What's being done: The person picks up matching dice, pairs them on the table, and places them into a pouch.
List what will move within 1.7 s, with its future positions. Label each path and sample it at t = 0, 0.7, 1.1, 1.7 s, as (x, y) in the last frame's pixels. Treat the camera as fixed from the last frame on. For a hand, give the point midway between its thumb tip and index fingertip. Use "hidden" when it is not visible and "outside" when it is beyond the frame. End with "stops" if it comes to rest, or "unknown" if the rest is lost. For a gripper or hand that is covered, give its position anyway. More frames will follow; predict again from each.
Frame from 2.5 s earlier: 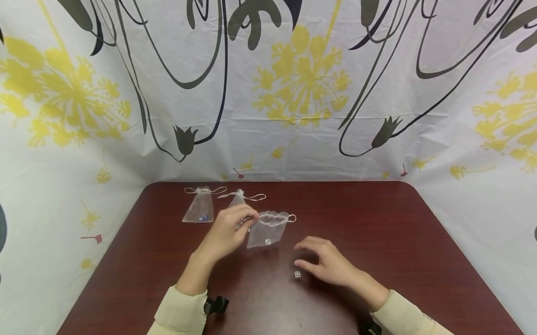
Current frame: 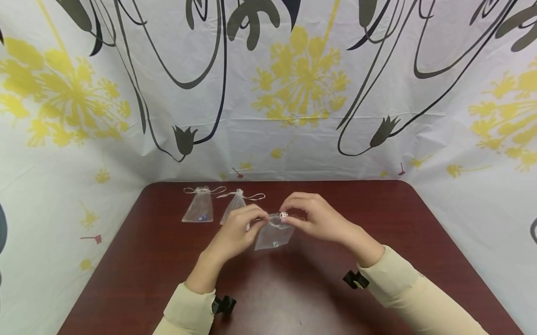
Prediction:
left hand: (274, 222) (271, 220) (271, 218) (260, 214)
right hand: (286, 219) (294, 223) (298, 228) (305, 218)

